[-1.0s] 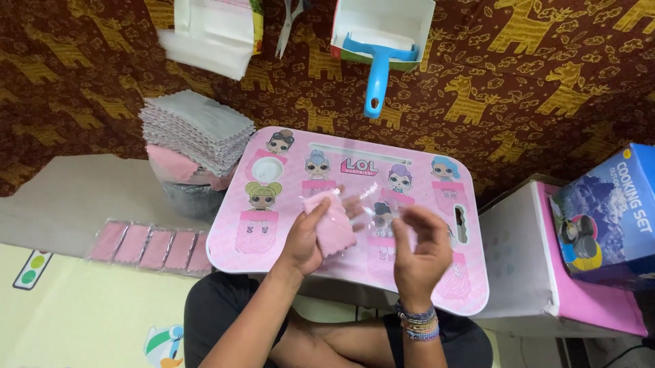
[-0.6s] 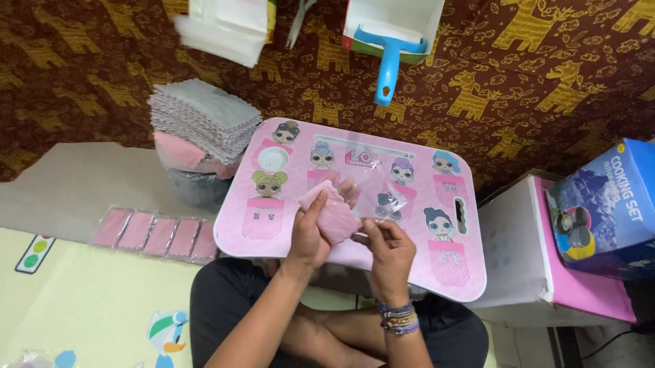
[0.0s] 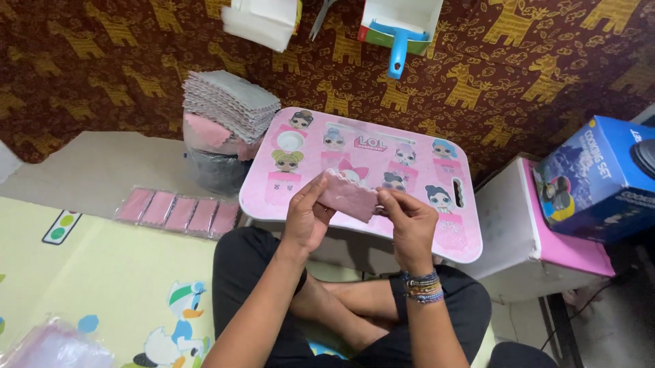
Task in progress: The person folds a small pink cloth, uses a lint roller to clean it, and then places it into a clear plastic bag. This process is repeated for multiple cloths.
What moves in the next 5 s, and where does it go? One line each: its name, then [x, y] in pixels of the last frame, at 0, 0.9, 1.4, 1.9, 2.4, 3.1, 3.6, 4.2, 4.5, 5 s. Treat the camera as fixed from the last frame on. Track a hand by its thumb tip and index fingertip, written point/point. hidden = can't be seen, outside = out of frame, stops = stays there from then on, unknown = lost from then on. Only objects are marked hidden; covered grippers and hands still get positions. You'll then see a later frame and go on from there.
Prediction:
pink cloth in clear plastic bag: [349, 197] [359, 190] [369, 165] [380, 163] [378, 158] [379, 162] [381, 165] [382, 172] [381, 173] [375, 171]
left hand: [325, 178]/[330, 169] [343, 169]/[344, 161] [356, 148]/[357, 143] [361, 149]/[362, 142] [357, 150]/[357, 142] [363, 152]/[365, 143] [364, 153]/[367, 145] [360, 159]/[367, 153] [355, 162]/[364, 156] [346, 165]/[359, 158]
right hand: [380, 192]/[380, 190] [389, 181]/[391, 169] [395, 159]/[397, 148] [401, 155]/[401, 145] [402, 156]/[404, 151] [404, 152]/[405, 143] [403, 157]/[403, 147] [404, 163]/[402, 152] [406, 164]/[403, 160] [400, 190]/[397, 164]

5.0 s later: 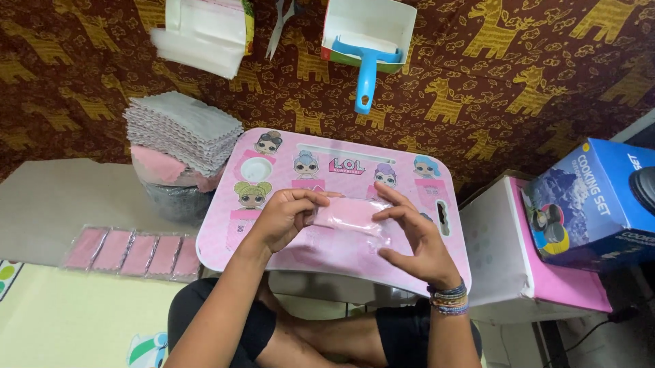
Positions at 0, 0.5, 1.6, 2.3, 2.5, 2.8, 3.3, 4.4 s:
left hand: [316, 209]/[330, 201] [329, 213]/[338, 196] [343, 224]/[335, 191] [351, 225]/[353, 207] stops
right hand: [377, 249]/[372, 219] [386, 220]/[391, 212] [378, 225]/[380, 210] [373, 226]/[376, 207] [370, 227]/[372, 211] [365, 230]/[369, 212] [362, 232]/[366, 216] [363, 231]/[365, 217]

